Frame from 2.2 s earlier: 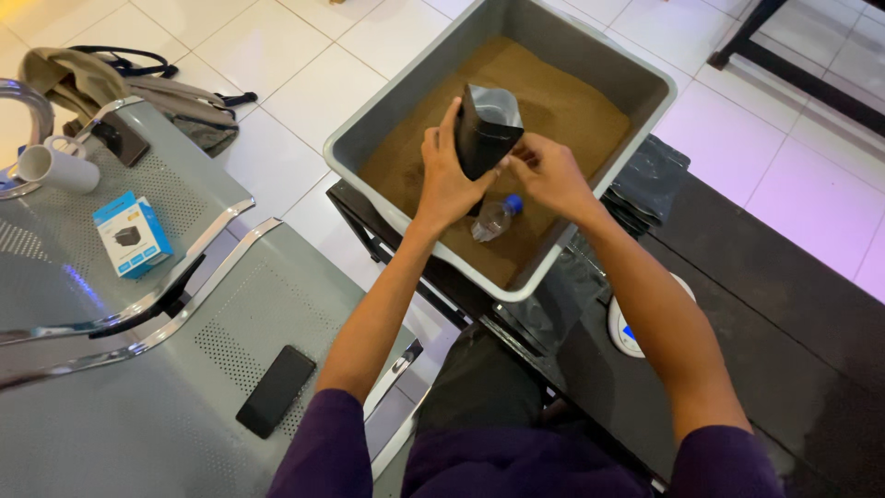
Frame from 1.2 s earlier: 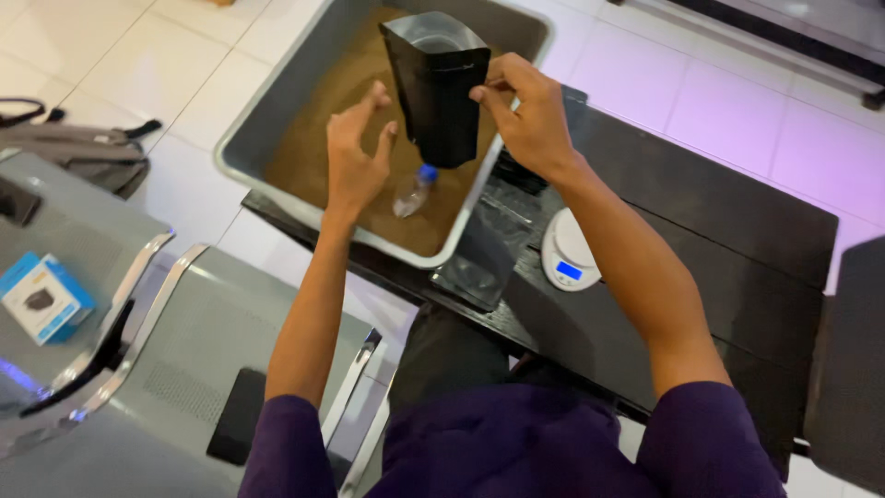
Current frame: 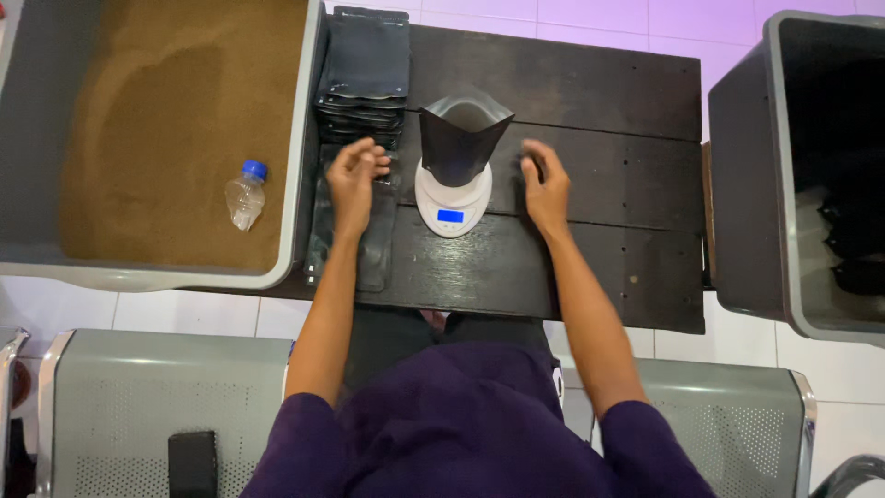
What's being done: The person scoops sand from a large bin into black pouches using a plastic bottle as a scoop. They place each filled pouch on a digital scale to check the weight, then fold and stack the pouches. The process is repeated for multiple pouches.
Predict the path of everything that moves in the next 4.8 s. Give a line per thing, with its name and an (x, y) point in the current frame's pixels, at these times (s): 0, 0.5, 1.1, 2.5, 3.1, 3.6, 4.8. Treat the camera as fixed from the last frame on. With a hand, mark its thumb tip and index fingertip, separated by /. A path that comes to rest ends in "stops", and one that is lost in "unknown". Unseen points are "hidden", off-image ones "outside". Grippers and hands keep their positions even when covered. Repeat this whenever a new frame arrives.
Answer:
black stand-up pouch: (460, 140) (460, 140) (460, 140) (304, 150) (286, 156) (280, 156) (445, 141)
left hand: (371, 155)/(372, 138) (368, 153)/(369, 139) (412, 144)/(409, 120) (316, 185)/(322, 184) (315, 186)/(324, 183) (317, 186)/(323, 177) (404, 150)/(404, 142)
right hand: (527, 155)/(524, 141) (538, 165)/(532, 157) (500, 153)/(502, 134) (355, 179)/(354, 116) (338, 177)/(323, 116) (335, 177)/(313, 115) (437, 190)/(469, 147)

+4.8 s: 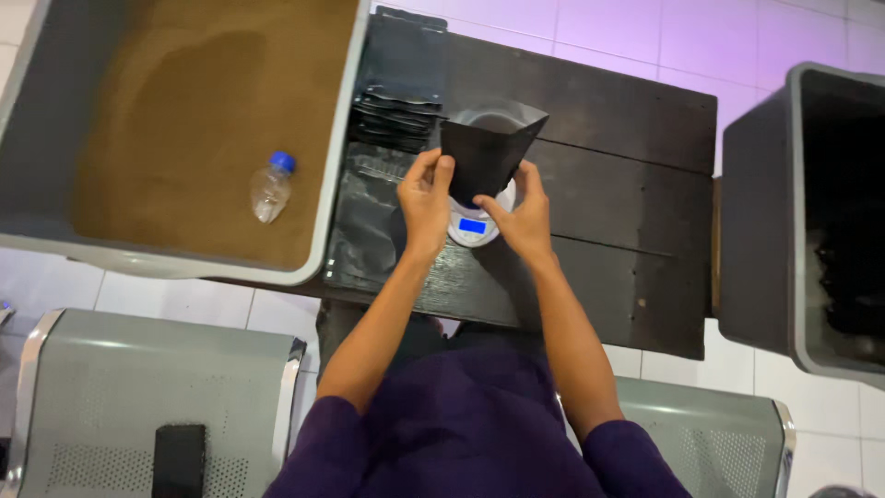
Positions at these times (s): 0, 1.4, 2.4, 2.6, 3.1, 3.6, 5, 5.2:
black stand-up pouch: (485, 152) (494, 160) (424, 144) (376, 134) (320, 147) (328, 143) (327, 141) (345, 138)
left hand: (446, 157)/(446, 149) (402, 154)/(409, 148) (396, 167)/(396, 166) (361, 172)/(367, 175) (343, 177)/(349, 167) stops
right hand: (472, 200)/(507, 160) (540, 189)/(542, 176) (440, 217)/(485, 147) (418, 198)/(454, 128) (373, 188)/(364, 119) (377, 191)/(378, 117) (379, 184)/(376, 112) (397, 195)/(415, 123)

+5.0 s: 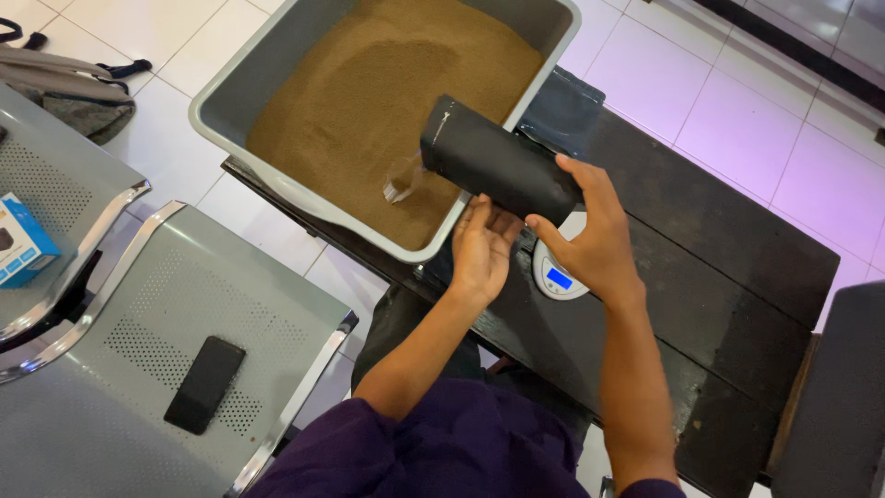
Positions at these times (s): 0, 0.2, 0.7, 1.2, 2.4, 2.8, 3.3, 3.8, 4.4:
black stand-up pouch: (499, 162) (504, 164) (609, 227) (614, 239) (619, 237) (660, 279) (678, 351) (684, 352) (697, 360)
left hand: (485, 198)/(489, 196) (481, 195)/(488, 194) (574, 221)/(579, 216) (542, 198)/(556, 189) (585, 227)/(589, 207) (633, 260)/(634, 254) (664, 319)/(678, 318) (687, 342)/(697, 333) (707, 355)/(717, 354)
right hand: (529, 213)/(558, 156) (530, 228)/(572, 175) (571, 263)/(618, 238) (638, 277)/(665, 262) (650, 255)/(664, 241) (688, 294)/(686, 300) (728, 373)/(723, 367) (691, 354)/(710, 353) (704, 355)/(713, 359)

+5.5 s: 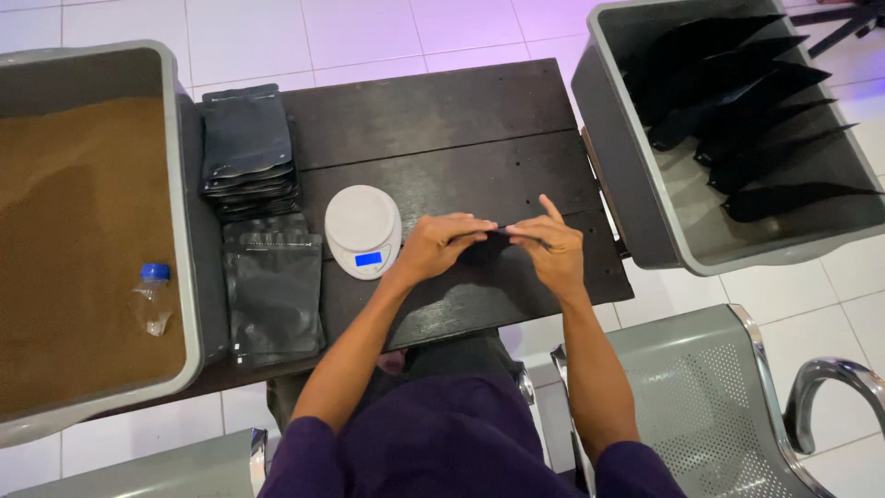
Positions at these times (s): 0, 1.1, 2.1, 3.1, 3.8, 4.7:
black stand-up pouch: (495, 238) (489, 241) (481, 245) (705, 151) (713, 130) hidden
left hand: (485, 236)/(496, 228) (487, 236)/(494, 226) (468, 258)/(465, 229) (702, 151)/(686, 156) (686, 167)/(685, 109) (253, 383)/(235, 366)
right hand: (509, 237)/(508, 232) (499, 237)/(504, 229) (475, 262)/(501, 215) (672, 179)/(700, 155) (705, 152)/(712, 169) (269, 359)/(240, 308)

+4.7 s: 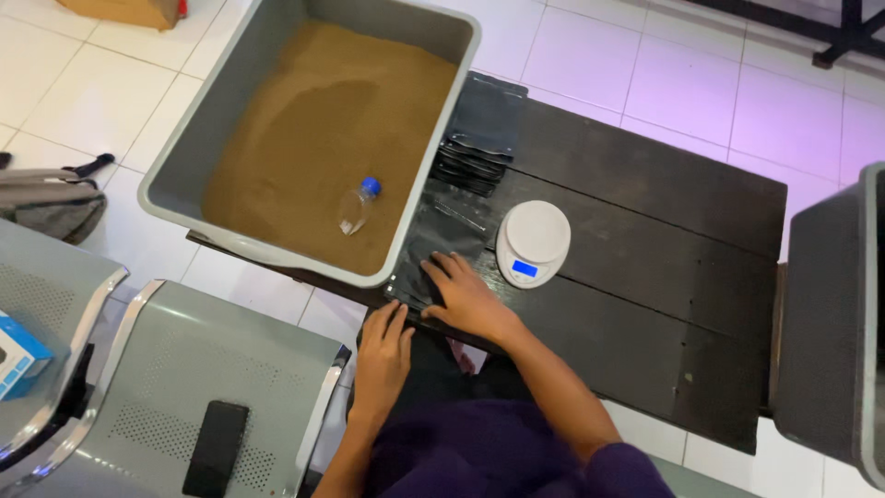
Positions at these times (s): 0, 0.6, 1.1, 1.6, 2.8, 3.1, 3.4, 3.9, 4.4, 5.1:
black stand-up pouch: (440, 242) (440, 242) (440, 242) (439, 256) (613, 190) (619, 185) (642, 172) (680, 217) (659, 245) (658, 246)
left hand: (410, 326)/(406, 305) (460, 313)/(443, 280) (461, 303)/(445, 273) (467, 315)/(443, 279) (590, 232)/(607, 203) (585, 234)/(603, 192) (623, 235)/(636, 205) (676, 303)/(678, 298) (642, 200)/(640, 171) (649, 200)/(634, 172)
right hand: (424, 313)/(424, 260) (464, 242)/(470, 204) (451, 246)/(457, 213) (472, 220)/(476, 213) (606, 237)/(608, 239) (640, 246)/(633, 241) (645, 241)/(642, 238) (658, 297)/(660, 271) (680, 315)/(686, 269) (682, 317)/(692, 271)

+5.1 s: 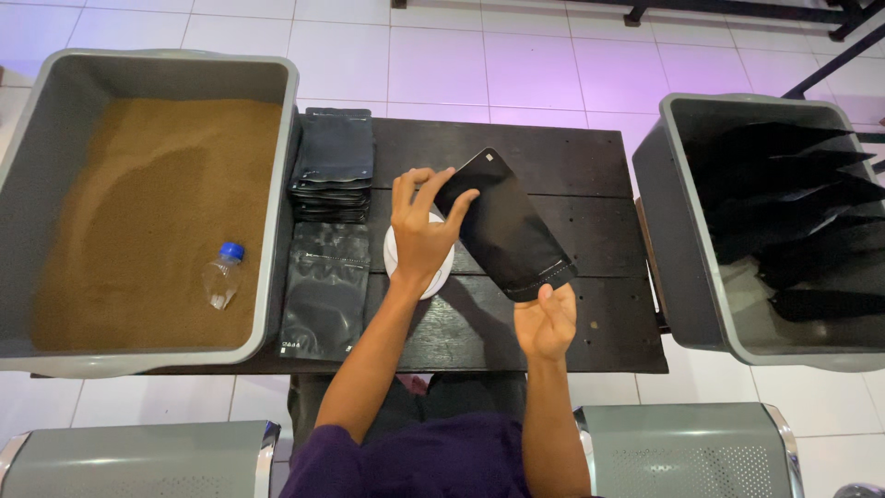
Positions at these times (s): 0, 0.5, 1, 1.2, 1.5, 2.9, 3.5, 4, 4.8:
black stand-up pouch: (505, 225) (514, 235) (520, 223) (521, 221) (513, 216) outside outside (77, 224) (63, 215)
clear plastic bottle scoop with blue cap: (224, 275) (224, 275) (224, 275) (224, 275) (224, 275) (196, 248) (188, 238) (150, 127) (186, 177)
left hand: (475, 189)/(451, 169) (475, 195)/(457, 196) (459, 208)/(450, 204) (450, 224)/(442, 218) (444, 227)/(433, 217) outside (28, 246)/outside (142, 243)/(22, 194) (128, 235)/outside
right hand: (544, 282)/(541, 239) (544, 272)/(542, 240) (566, 255)/(557, 274) (583, 257)/(571, 264) (572, 252)/(561, 260) (235, 224)/(201, 216) (201, 225)/(178, 238) (203, 123)/(156, 107) (201, 155)/(206, 148)

